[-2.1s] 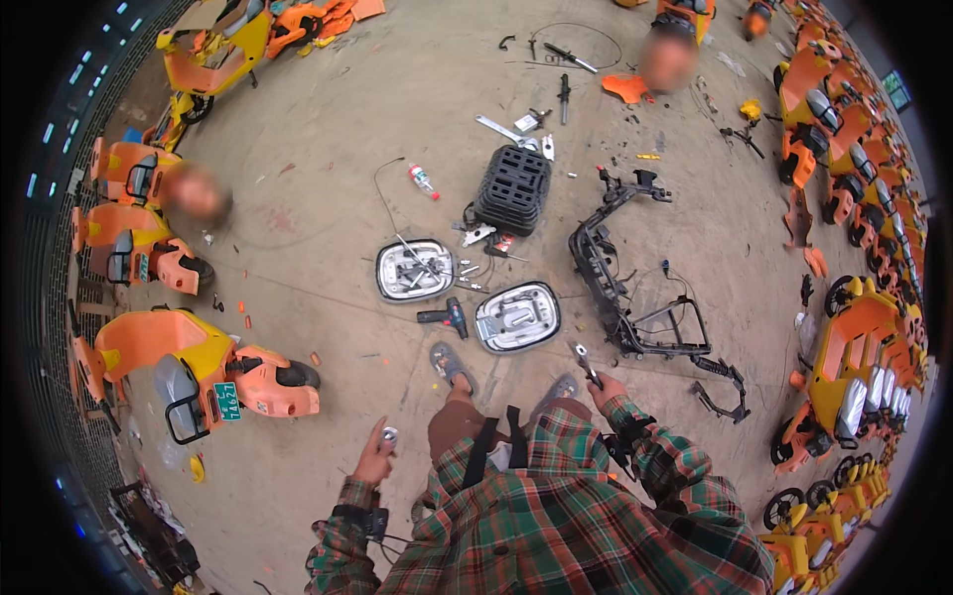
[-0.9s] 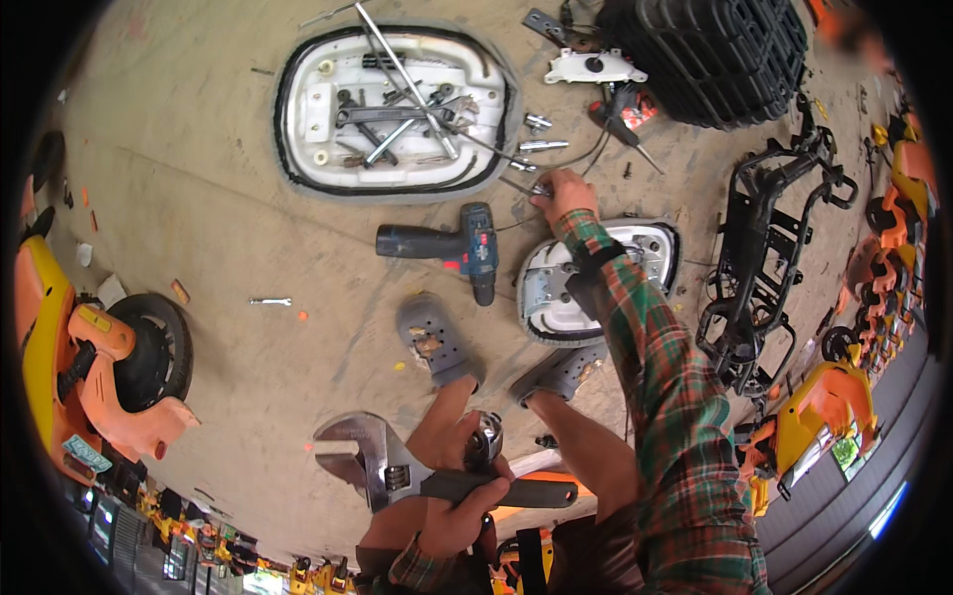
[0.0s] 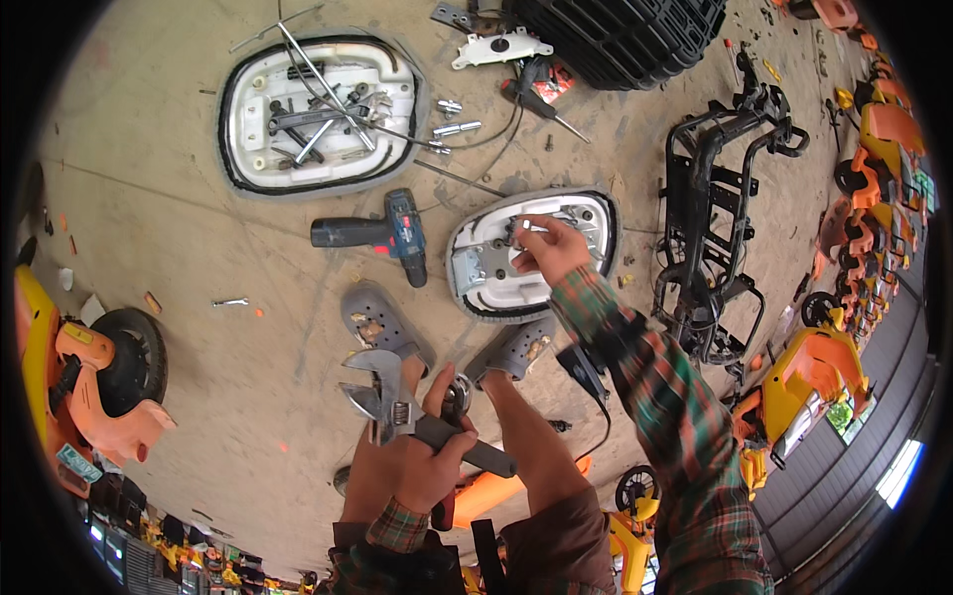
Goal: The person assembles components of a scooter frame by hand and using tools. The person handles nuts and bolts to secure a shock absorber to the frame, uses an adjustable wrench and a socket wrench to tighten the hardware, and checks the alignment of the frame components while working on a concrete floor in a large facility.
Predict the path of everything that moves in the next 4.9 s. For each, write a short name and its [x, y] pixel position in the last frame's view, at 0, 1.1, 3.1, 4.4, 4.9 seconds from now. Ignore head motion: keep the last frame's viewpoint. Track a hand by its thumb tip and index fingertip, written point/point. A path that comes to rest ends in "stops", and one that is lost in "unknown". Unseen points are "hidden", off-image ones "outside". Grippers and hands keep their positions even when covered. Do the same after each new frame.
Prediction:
large adjustable wrench with dark handle: [424, 427] [376, 423] [391, 424] [437, 409] [390, 426]
ratchet wrench with red handle: [451, 439] [407, 400] [423, 406] [459, 399] [415, 399]
chrome socket: [532, 226] hidden [503, 156] stops
short chrome socket: [450, 107] [451, 103] [437, 158] [465, 157] [465, 157]
left hand: [472, 438]/[449, 374] [427, 419]/[427, 415] [443, 437]/[408, 362] [477, 429]/[457, 359] [438, 436]/[402, 362]
right hand: [523, 229]/[518, 226] [451, 112]/[457, 97] [437, 166]/[446, 152] [555, 130]/[566, 109] [510, 85]/[529, 71]

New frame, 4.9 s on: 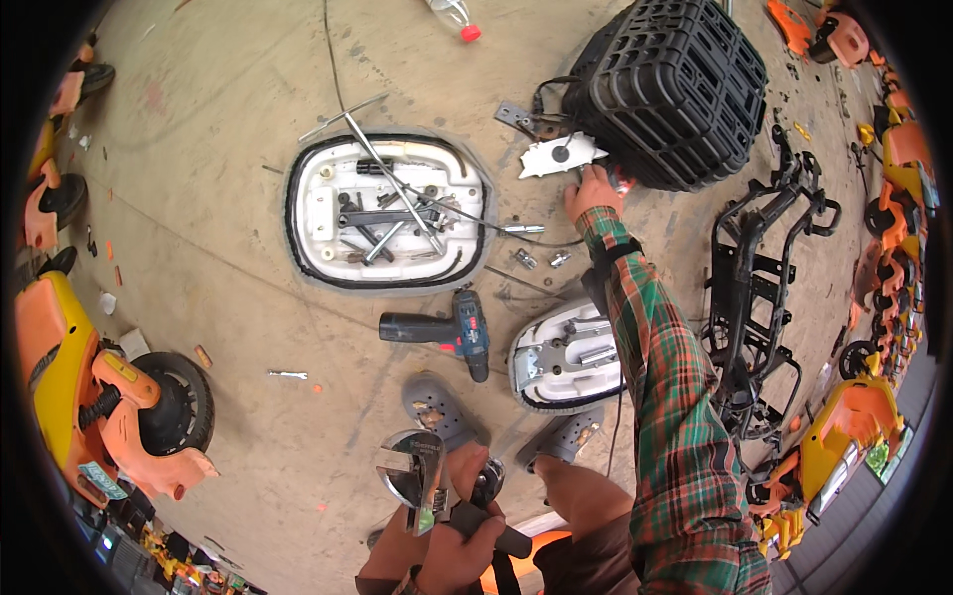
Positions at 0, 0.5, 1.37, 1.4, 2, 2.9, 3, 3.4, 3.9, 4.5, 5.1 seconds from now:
large adjustable wrench with dark handle: [459, 513] [468, 478] outside outside outside [56, 392] hidden hidden hidden hidden hidden
ratchet wrench with red handle: [484, 491] [490, 469] hidden hidden hidden hidden hidden hidden hidden hidden hidden
left hand: [502, 522]/[473, 459] [496, 501]/[483, 440] outside outside outside [62, 431]/[66, 406] unknown
right hand: [567, 185]/[585, 169] [564, 306]/[570, 300] outside outside/[608, 594] [658, 535]/[658, 519] [358, 416]/[387, 387] [241, 294]/[289, 277] unknown

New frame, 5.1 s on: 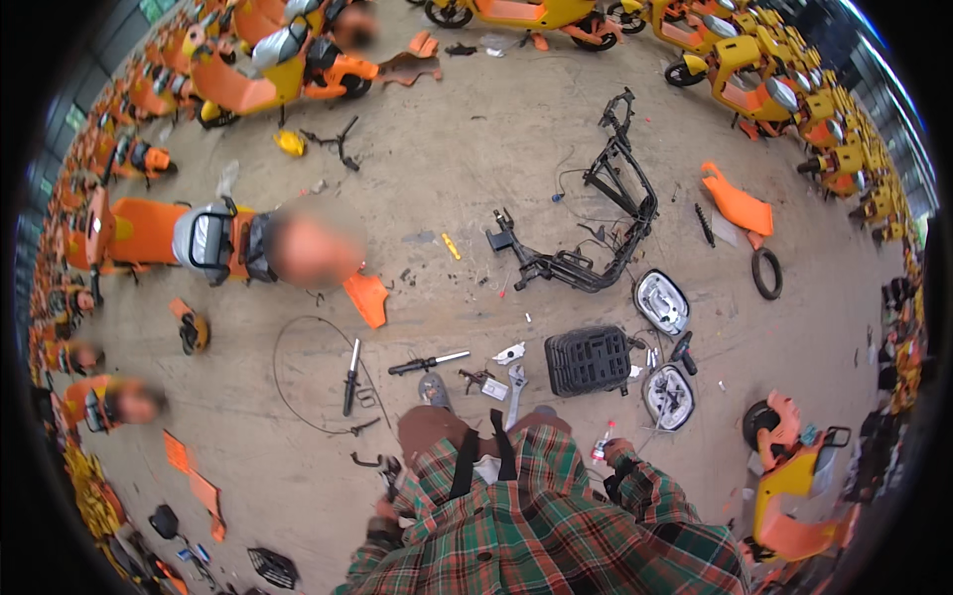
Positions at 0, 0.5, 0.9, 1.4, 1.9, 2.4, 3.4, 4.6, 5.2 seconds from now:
large adjustable wrench with dark handle: [390, 485] [351, 461] [355, 476] [359, 492] [405, 426] [476, 557] outside outside outside
ratchet wrench with red handle: hidden [358, 455] [362, 477] [367, 502] [420, 441] [478, 569] outside outside outside
chrome socket: [527, 317] [527, 317] [534, 319] [580, 401] [598, 504] outside outside outside outside
left hand: [410, 496]/[405, 485] [362, 463]/[360, 456] [387, 510]/[384, 505] [368, 510]/[366, 498] [400, 453]/[420, 425] [475, 575]/[487, 554] outside outside outside
right hand: [608, 446]/[609, 448] [561, 379]/[561, 376] [540, 324]/[547, 316] [592, 427]/[595, 418] [596, 509]/[605, 498] outside/[586, 591] outside outside outside

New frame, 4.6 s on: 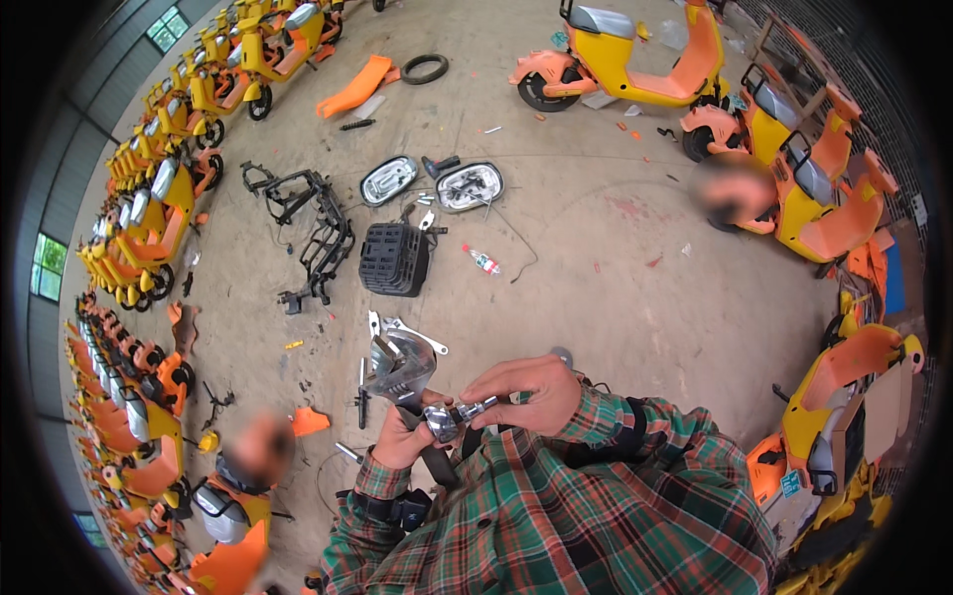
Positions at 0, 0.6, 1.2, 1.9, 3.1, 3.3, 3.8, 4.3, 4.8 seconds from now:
large adjustable wrench with dark handle: [415, 414] [494, 290] [469, 130] [471, 53] [366, 43] [337, 45] [344, 31] [318, 71] [297, 107]
ratchet wrench with red handle: [444, 428] [520, 302] [493, 133] [469, 39] [349, 44] [340, 44] [331, 122] [354, 151] [303, 166]
chrome socket: [479, 408] [545, 282] [511, 136] hidden hidden hidden [326, 121] [279, 131] [237, 142]
left hand: [427, 432]/[447, 403] [508, 297]/[512, 288] [485, 130]/[492, 130] [466, 34]/[467, 41] [352, 36]/[349, 48] [340, 37]/[328, 52] [328, 114]/[326, 125] [349, 144]/[349, 154] [301, 159]/[300, 176]
right hand: [484, 422]/[471, 396] [553, 289]/[539, 267] [516, 141]/[507, 132] [493, 64]/[484, 69] [377, 41]/[371, 48] [356, 36]/[351, 41] [339, 38]/[343, 40] [340, 67]/[346, 65] [302, 104]/[309, 102]

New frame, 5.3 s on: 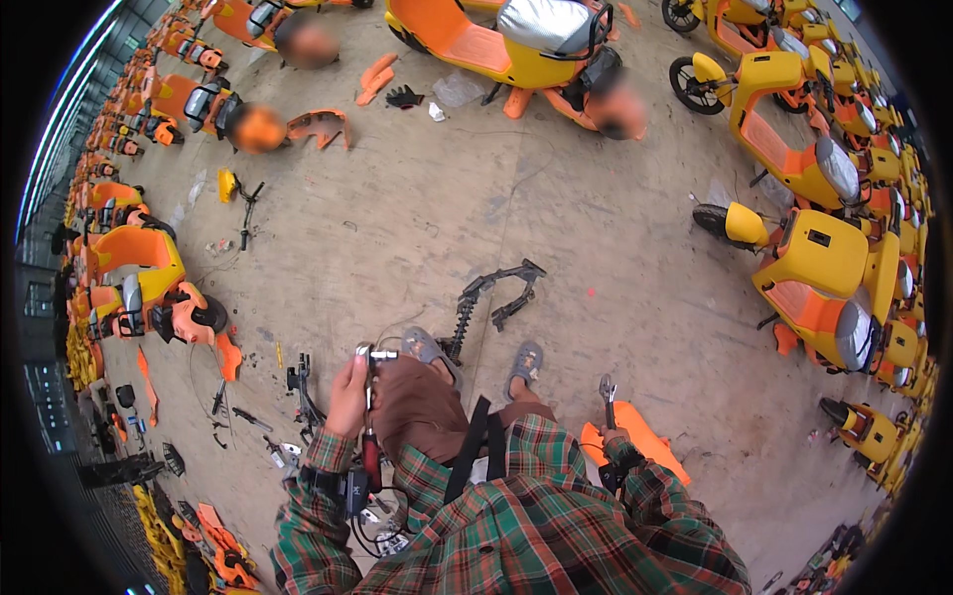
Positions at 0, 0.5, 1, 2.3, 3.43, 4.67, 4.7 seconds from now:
large adjustable wrench with dark handle: [610, 412] [559, 387] [500, 370] [494, 318] [487, 350] [495, 306] [493, 305]
ratchet wrench with red handle: [368, 416] [451, 356] [429, 341] [447, 339] [434, 334] stops
chrome socket: [384, 356] [462, 319] [443, 311] [457, 312] [448, 308] stops
left hand: [362, 356]/[382, 368] [459, 327]/[456, 323] [440, 317]/[430, 307] stops
right hand: [601, 428]/[601, 437] [553, 404]/[555, 412] [498, 384]/[497, 392] [496, 324]/[504, 332] [482, 364]/[486, 361] [510, 308]/[499, 304] [510, 308]/[500, 304]

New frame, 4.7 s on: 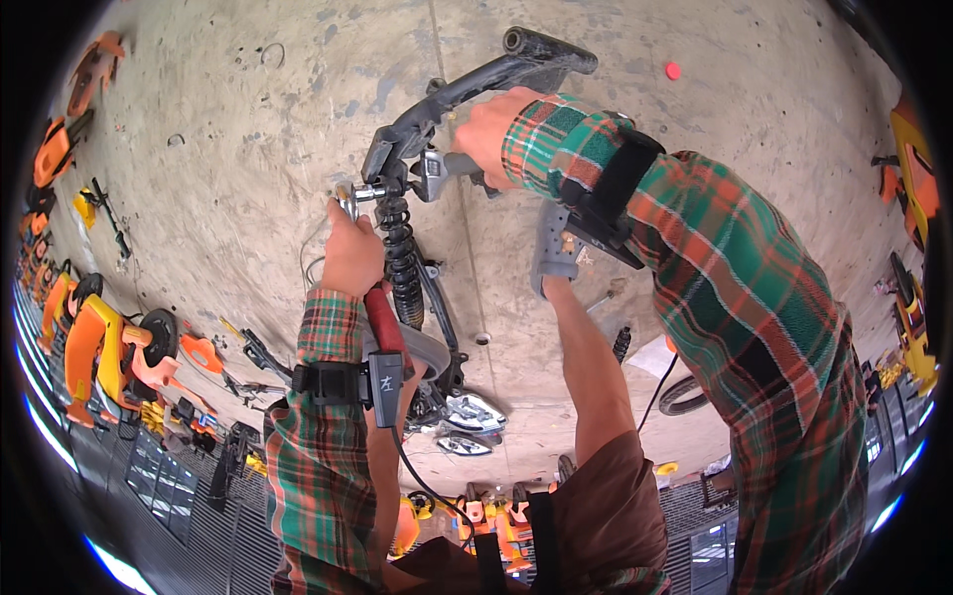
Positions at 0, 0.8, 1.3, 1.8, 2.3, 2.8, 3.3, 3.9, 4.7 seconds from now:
large adjustable wrench with dark handle: [465, 165] [436, 242] [462, 223] [433, 182] [438, 166] [416, 178] [417, 172] [469, 179] [531, 141]
ratchet wrench with red handle: [368, 275] [370, 275] [351, 277] [349, 281] [349, 282] [349, 282] [351, 284] [352, 287] [382, 279]
black scooter frame with shock absorber and swingarm: [424, 327] [424, 327] [424, 327] [428, 304] [427, 303] [419, 310] [421, 310] [420, 326] [420, 326]
right hand: [513, 164]/[482, 153] [449, 279]/[451, 238] [460, 244]/[464, 223] [404, 174]/[406, 196] [405, 178]/[406, 192] [396, 184]/[403, 202] [395, 183]/[409, 202] [443, 193]/[463, 188] [464, 168]/[486, 157]

